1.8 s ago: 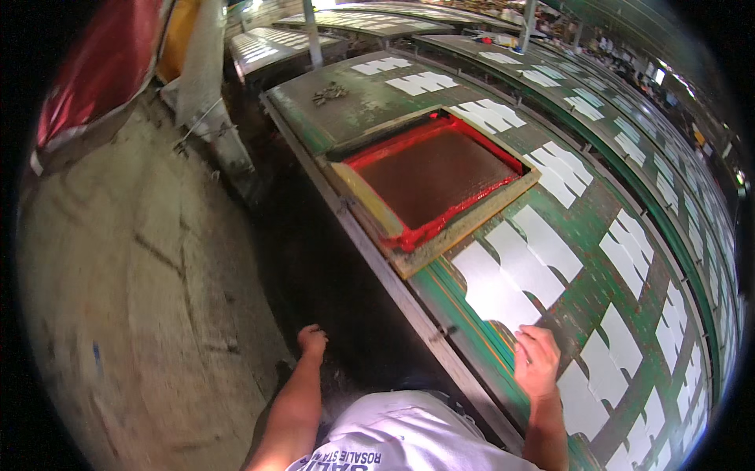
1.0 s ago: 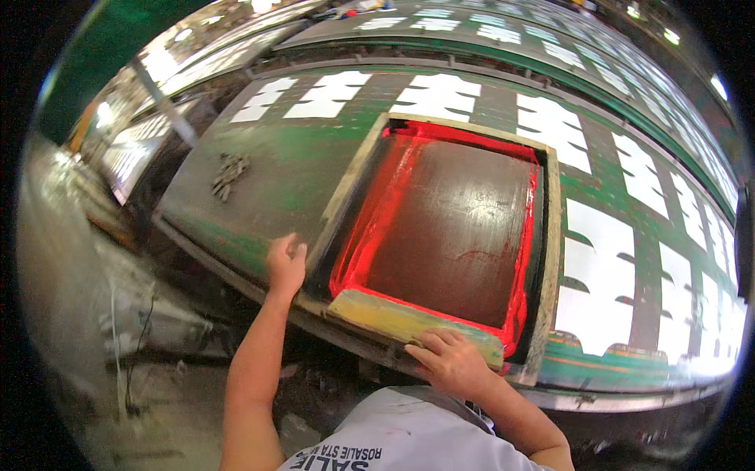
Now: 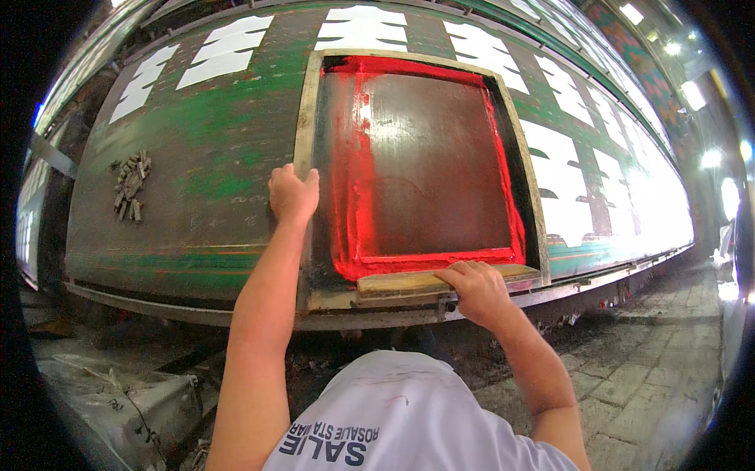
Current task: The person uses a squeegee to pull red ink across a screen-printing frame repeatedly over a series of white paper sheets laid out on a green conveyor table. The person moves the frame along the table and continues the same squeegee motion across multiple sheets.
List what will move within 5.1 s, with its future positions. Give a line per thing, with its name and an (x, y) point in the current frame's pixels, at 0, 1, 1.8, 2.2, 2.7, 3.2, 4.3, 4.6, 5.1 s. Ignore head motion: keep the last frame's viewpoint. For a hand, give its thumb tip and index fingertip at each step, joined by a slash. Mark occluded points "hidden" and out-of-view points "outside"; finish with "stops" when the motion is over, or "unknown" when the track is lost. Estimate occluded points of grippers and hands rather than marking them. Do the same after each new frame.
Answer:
wooden screen-printing frame: (419, 167) (405, 159) (413, 179) (419, 175) (424, 168) (422, 163) (483, 157) (521, 165) (532, 175)
yellow wooden squeegee: (448, 281) (422, 76) (431, 119) (443, 233) (438, 278) (434, 280) (510, 268) (553, 270) (565, 269)
left hand: (313, 172)/(294, 170) (297, 178)/(287, 177) (305, 181)/(288, 187) (313, 170)/(289, 175) (304, 168)/(279, 175) (292, 172)/(270, 182) (363, 168)/(348, 169) (442, 177)/(427, 176) (477, 183)/(459, 179)
right hand: (460, 289)/(440, 273) (427, 80)/(411, 73) (443, 119)/(430, 114) (447, 238)/(436, 231) (427, 310)/(436, 284) (522, 230)/(534, 207) (571, 211)/(578, 190) (592, 221)/(597, 202) (600, 226)/(606, 209)

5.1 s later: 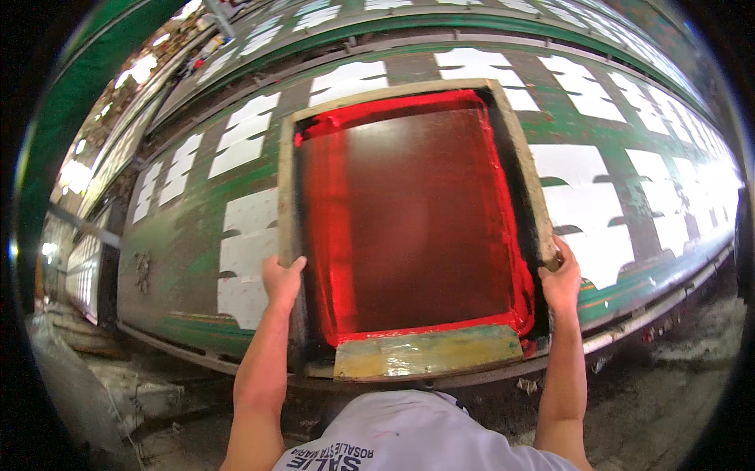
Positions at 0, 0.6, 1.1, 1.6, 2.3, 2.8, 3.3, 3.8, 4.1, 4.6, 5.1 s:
wooden screen-printing frame: (407, 224) (409, 227) (398, 237) (402, 237) (403, 225) (407, 230) (413, 239) (415, 237) (422, 228) stops
yellow wooden squeegee: (427, 353) (433, 345) (435, 347) (419, 273) (405, 125) (413, 135) (433, 254) (439, 342) (431, 347) (427, 353) (430, 361)
left hand: (303, 260)/(289, 259) (317, 258)/(299, 259) (308, 244)/(299, 242) (298, 247)/(297, 246) (295, 256)/(293, 255) (295, 255)/(291, 256) (311, 250)/(294, 250) (311, 247)/(293, 247) (305, 249)/(286, 252) (301, 255)/(285, 261) (300, 261)/(288, 267)
right hand: (542, 272)/(555, 240) (455, 362)/(437, 347) (445, 362)/(422, 342) (425, 283)/(409, 268) (415, 128)/(399, 123) (420, 138)/(412, 136) (440, 260)/(423, 250) (429, 364)/(429, 340) (436, 370)/(442, 347) (531, 274)/(546, 243) (541, 268)/(551, 237)

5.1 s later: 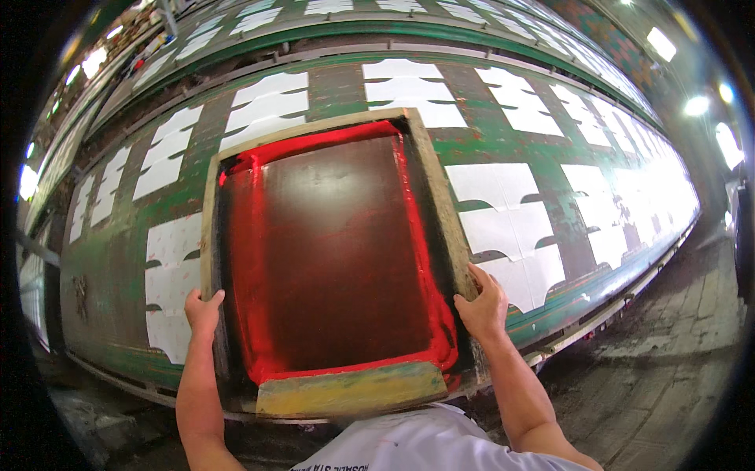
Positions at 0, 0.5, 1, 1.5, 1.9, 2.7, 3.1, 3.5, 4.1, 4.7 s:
wooden screen-printing frame: (330, 257) (409, 227) (491, 225) (509, 224) (489, 230) (504, 234) (503, 234) (492, 228) (489, 225) (496, 239)
yellow wooden squeegee: (352, 391) (430, 363) (517, 344) (531, 336) (531, 331) (530, 327) (507, 248) (478, 153) (478, 136) (516, 253)
left hand: (218, 293)/(208, 298) (264, 269)/(253, 275) (370, 268)/(354, 275) (395, 265)/(378, 273) (403, 263)/(376, 269) (413, 243)/(386, 243) (409, 249)/(387, 250) (401, 259)/(383, 258) (399, 261)/(384, 259) (407, 251)/(381, 251)
right hand: (460, 297)/(471, 265) (524, 266)/(532, 237) (575, 260)/(580, 237) (582, 274)/(587, 253) (561, 336)/(551, 326) (544, 335)/(530, 322) (515, 254)/(502, 243) (482, 158)/(467, 148) (484, 139)/(472, 136) (526, 257)/(514, 253)

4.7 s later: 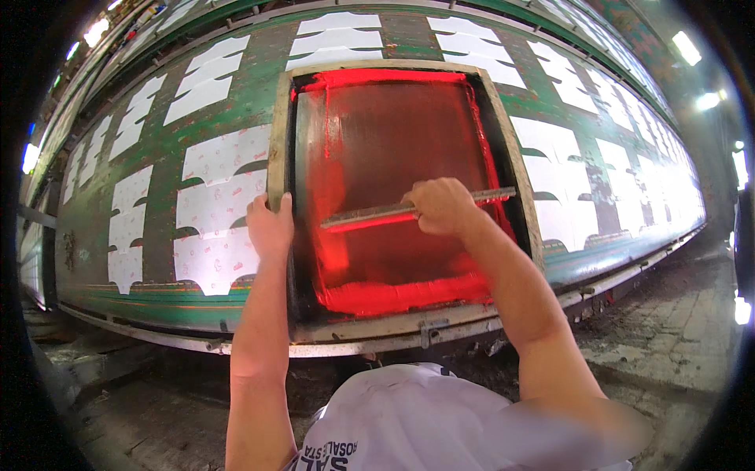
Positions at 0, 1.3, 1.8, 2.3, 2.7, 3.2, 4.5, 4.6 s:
wooden screen-printing frame: (399, 191) (408, 180) (413, 179) (490, 164) (541, 172) (554, 172) stops
yellow wooden squeegee: (419, 208) (417, 309) (420, 315) (502, 292) (554, 284) (565, 279) (568, 271) (565, 261)
left hand: (286, 196)/(267, 196) (275, 198)/(254, 209) (274, 209)/(256, 215) (349, 185)/(331, 191) (440, 188)/(423, 191) (461, 190)/(445, 192) (485, 168)/(459, 170) (483, 169)/(459, 172)
right hand: (422, 214)/(410, 207) (513, 239)/(526, 212) (524, 233)/(533, 204) (577, 222)/(584, 197) (604, 226)/(608, 205) (609, 226)/(615, 207) (582, 276)/(573, 263) (578, 266)/(569, 252)

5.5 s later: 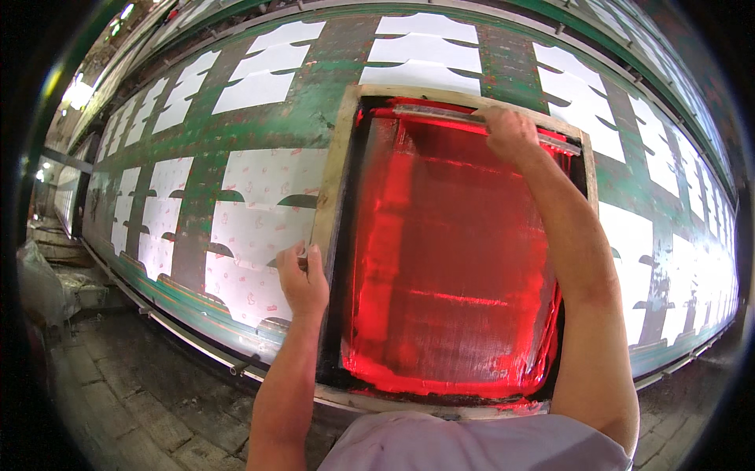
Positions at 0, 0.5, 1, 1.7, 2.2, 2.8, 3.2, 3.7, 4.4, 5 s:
wooden screen-printing frame: (454, 245) (458, 251) (460, 271) (468, 251) (474, 260) (480, 261) (559, 258) (614, 271) (600, 261) (618, 284)
yellow wooden squeegee: (485, 124) (487, 149) (472, 308) (444, 383) (440, 387) (436, 401) (521, 393) (585, 384) (594, 381) (608, 363)
left hand: (313, 247)/(303, 243) (314, 244)/(306, 242) (332, 234)/(315, 227) (332, 231)/(305, 228) (322, 232)/(297, 238) (316, 244)/(297, 249) (397, 236)/(373, 242) (519, 267)/(502, 271) (535, 270)/(510, 268) (551, 299)/(524, 287)
right hand: (494, 132)/(475, 115) (493, 156)/(482, 148) (472, 327)/(458, 311) (427, 419)/(439, 392) (556, 345)/(579, 320) (566, 347)/(588, 319) (619, 331)/(637, 307) (648, 332)/(658, 311) (634, 376)/(635, 352) (610, 371)/(604, 364)

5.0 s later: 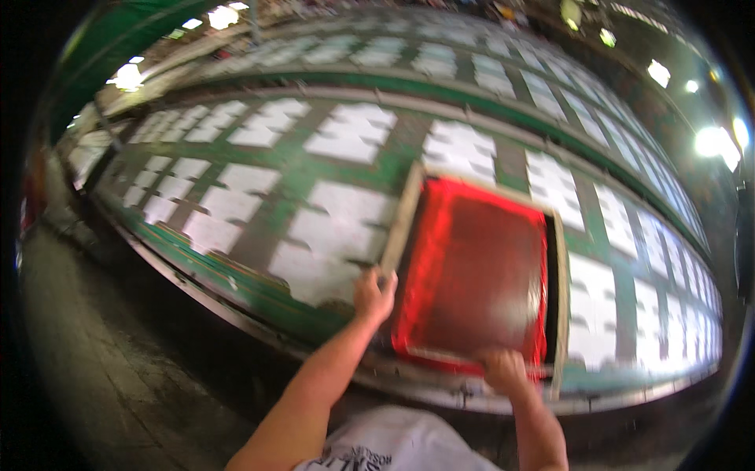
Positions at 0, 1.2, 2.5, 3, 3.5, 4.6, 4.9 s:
wooden screen-printing frame: (474, 278) (474, 279) (473, 284) (477, 287) (474, 283) (488, 279) (519, 279)
yellow wooden squeegee: (481, 363) (493, 245) (490, 275) (470, 361) (463, 373) (454, 382) (493, 380)
left hand: (394, 275)/(378, 270) (379, 284)/(370, 277) (382, 286)/(370, 273) (390, 281)/(371, 269) (380, 276)/(359, 274) (365, 288)/(350, 282) (395, 288)/(380, 284)
right hand: (480, 366)/(472, 358) (498, 252)/(488, 240) (493, 278)/(488, 275) (473, 364)/(468, 356) (474, 391)/(480, 371) (556, 340)/(567, 321) (581, 334)/(591, 317)

